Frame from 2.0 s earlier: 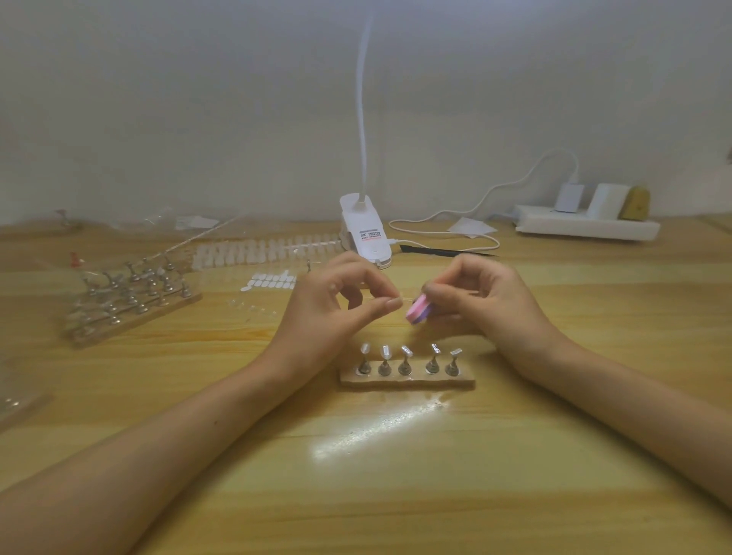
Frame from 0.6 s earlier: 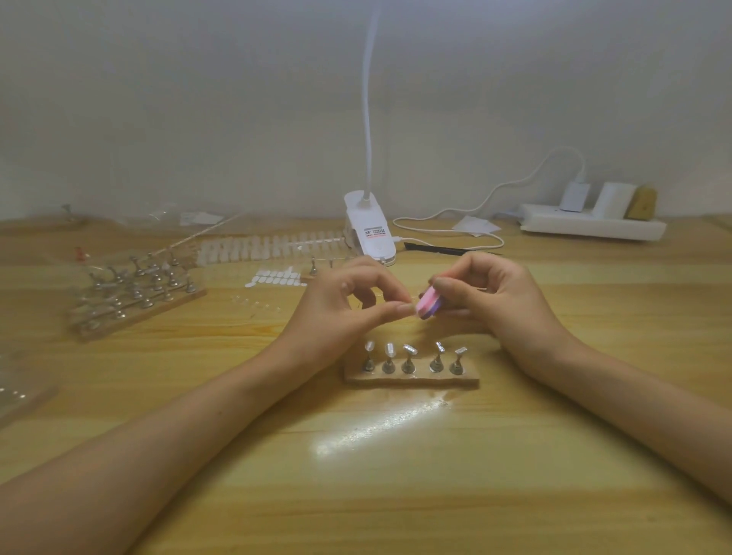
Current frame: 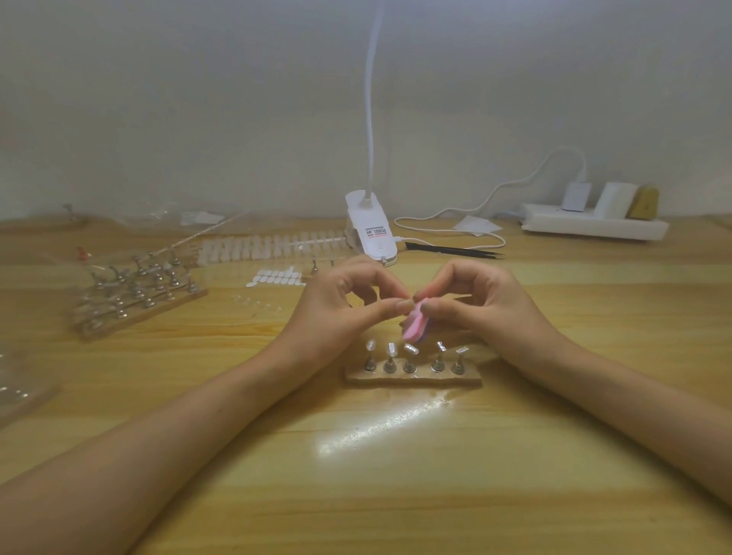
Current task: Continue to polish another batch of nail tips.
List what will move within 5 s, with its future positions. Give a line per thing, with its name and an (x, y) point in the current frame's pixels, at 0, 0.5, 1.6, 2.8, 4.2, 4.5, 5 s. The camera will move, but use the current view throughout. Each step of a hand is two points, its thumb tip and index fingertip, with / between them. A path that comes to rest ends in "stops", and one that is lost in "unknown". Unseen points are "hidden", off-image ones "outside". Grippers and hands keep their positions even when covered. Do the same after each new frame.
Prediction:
pink and purple nail buffer block: (416, 323) (428, 297) (420, 324) (418, 329) (419, 323) (420, 316) (426, 307)
right hand: (425, 300)/(428, 298) (434, 285)/(440, 285) (421, 300)/(424, 302) (421, 301)/(426, 303) (423, 298)/(426, 299) (425, 298)/(428, 296) (429, 291)/(431, 291)

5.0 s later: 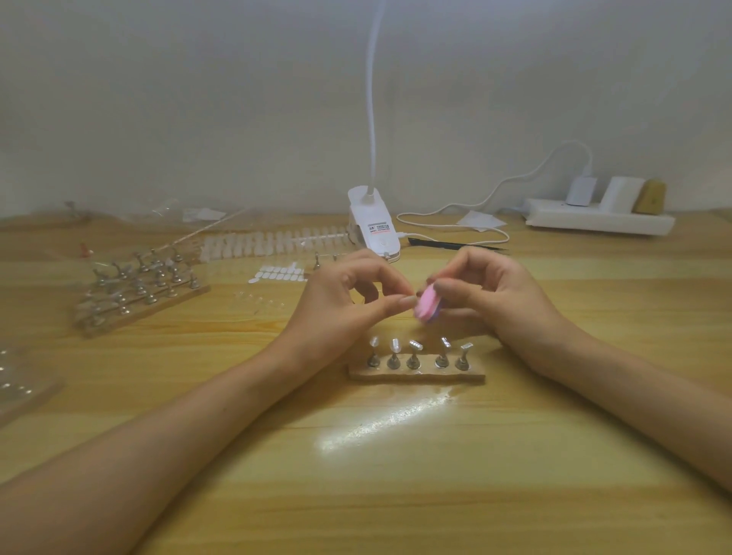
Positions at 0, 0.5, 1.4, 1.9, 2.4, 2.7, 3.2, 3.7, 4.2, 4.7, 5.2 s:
clear nail tip: (419, 300) (419, 299) (407, 295) (419, 301) (417, 345) (417, 346) stops
transparent strip of nail tips: hidden hidden (422, 290) (422, 290) (422, 290) (422, 290) (422, 290) (422, 290) (422, 290) (422, 290) (411, 305)
left hand: (417, 302)/(414, 301) (417, 302)/(414, 299) (411, 290)/(407, 297) (441, 294)/(432, 306) (426, 356)/(426, 306) (428, 356)/(427, 294) (435, 354)/(429, 289) (427, 352)/(428, 289) (431, 363)/(433, 291) (376, 286)/(383, 276) (397, 309)/(388, 293)
right hand: (432, 286)/(434, 286) (439, 281)/(440, 281) (435, 302)/(438, 291) (421, 310)/(426, 294) (424, 352)/(421, 334) (423, 349)/(419, 336) (412, 357)/(420, 346) (428, 341)/(413, 333) (457, 280)/(446, 264) (462, 312)/(457, 290) (451, 316)/(439, 291)

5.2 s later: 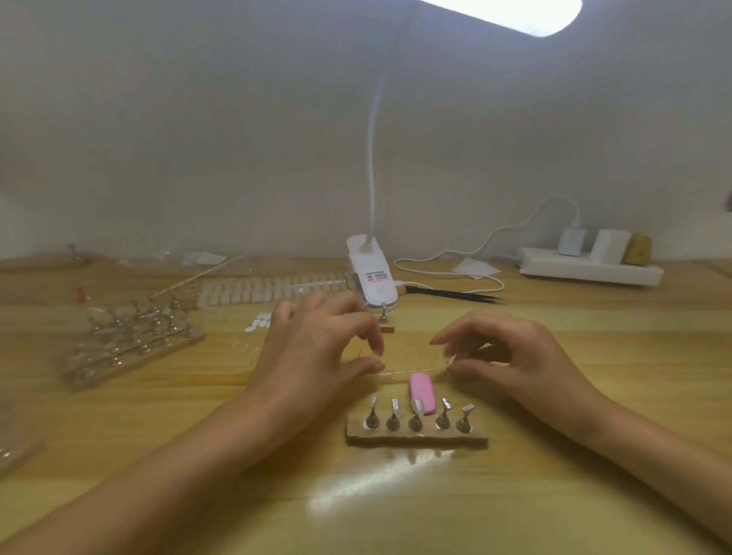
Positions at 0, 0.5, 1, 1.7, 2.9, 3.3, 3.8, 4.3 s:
pink and purple nail buffer block: (422, 392) (422, 392) (422, 392) (427, 403) (424, 381) (416, 394) (428, 364) (428, 361)
clear nail tip: hidden (387, 338) (384, 343) (392, 366) (418, 370) (417, 365) stops
transparent strip of nail tips: (409, 368) (418, 344) (424, 358) (416, 357) hidden hidden hidden hidden
left hand: (395, 364)/(385, 349) (398, 333)/(375, 334) (396, 341)/(380, 344) (396, 357)/(394, 366) (422, 368)/(414, 369) (421, 366)/(409, 367) (419, 362)/(409, 366) (418, 362)/(402, 366)
right hand: (449, 370)/(437, 346) (462, 354)/(443, 339) (457, 348)/(456, 344) (429, 407)/(413, 392) (430, 365)/(428, 358) (424, 366)/(423, 360) (427, 352)/(422, 345) (434, 347)/(429, 344)

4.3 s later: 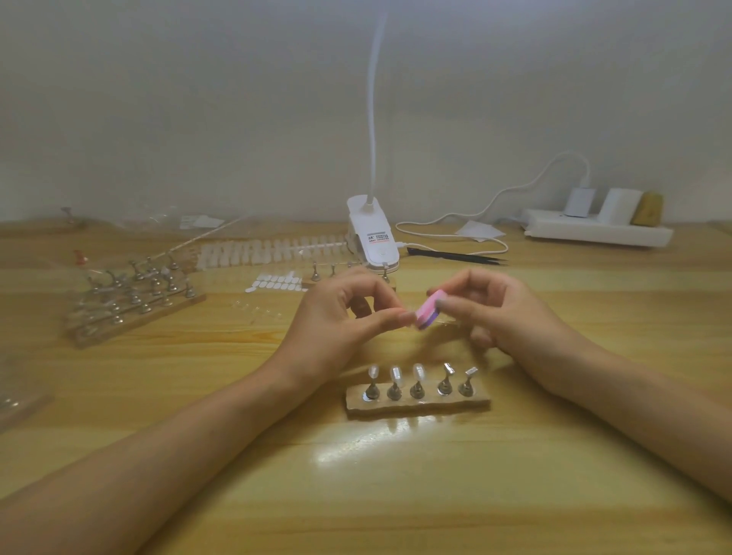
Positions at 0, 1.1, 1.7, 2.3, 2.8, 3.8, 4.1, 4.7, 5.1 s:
pink and purple nail buffer block: (430, 309) (431, 302) (416, 330) (421, 324) (417, 335) (423, 320) (417, 339) (421, 327) (426, 310)
right hand: (435, 302)/(431, 301) (434, 306)/(430, 298) (424, 321)/(421, 312) (426, 314)/(425, 309) (422, 326)/(422, 319) (426, 318)/(424, 314) (421, 324)/(421, 318) (426, 321)/(427, 315) (429, 313)/(422, 304)

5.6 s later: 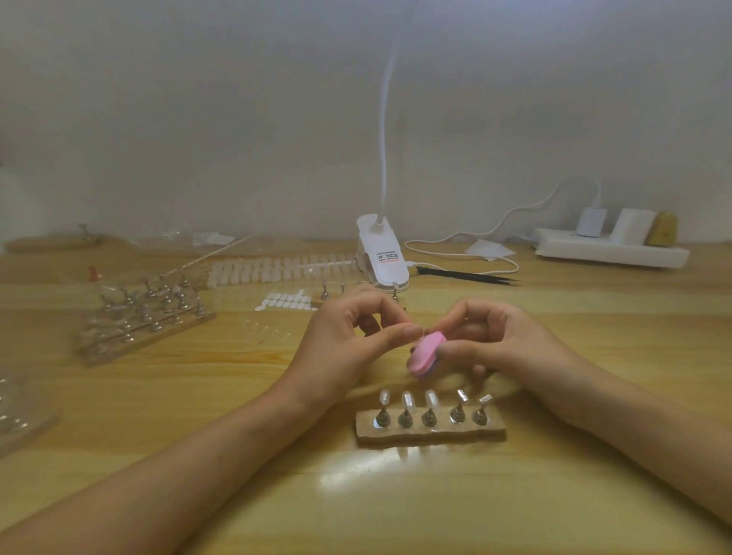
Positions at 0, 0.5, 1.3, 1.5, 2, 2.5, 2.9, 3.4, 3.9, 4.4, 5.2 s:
pink and purple nail buffer block: (427, 354) (420, 369) (430, 345) (431, 342) (426, 354) (422, 356) (423, 357) (436, 332) (433, 339) (422, 358) (431, 341)

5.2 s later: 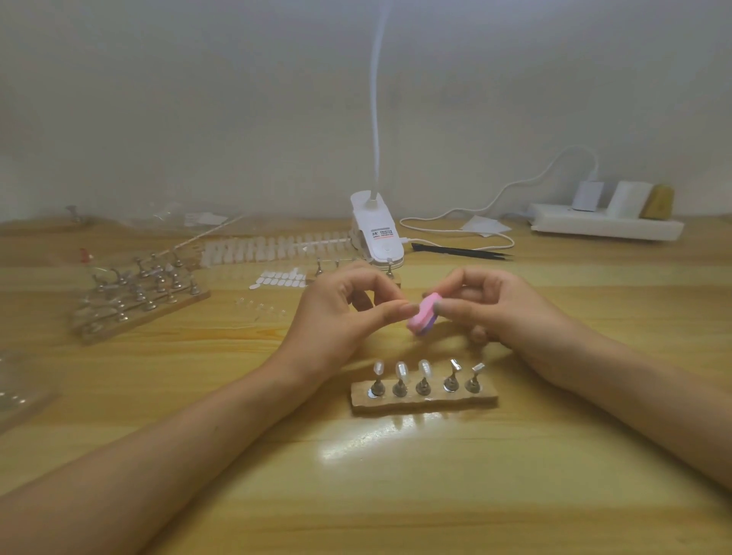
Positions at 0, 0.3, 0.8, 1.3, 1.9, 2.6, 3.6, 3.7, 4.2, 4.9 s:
pink and purple nail buffer block: (424, 314) (424, 314) (418, 327) (421, 331) (427, 311) (424, 317) (415, 340) (428, 314) (422, 332) (425, 318)
right hand: (429, 307)/(429, 301) (430, 305)/(428, 301) (424, 317)/(429, 310) (426, 320)/(426, 311) (429, 308)/(429, 302) (427, 311)/(428, 307) (423, 324)/(423, 319) (428, 310)/(432, 308) (428, 323)/(427, 317) (433, 315)/(428, 306)

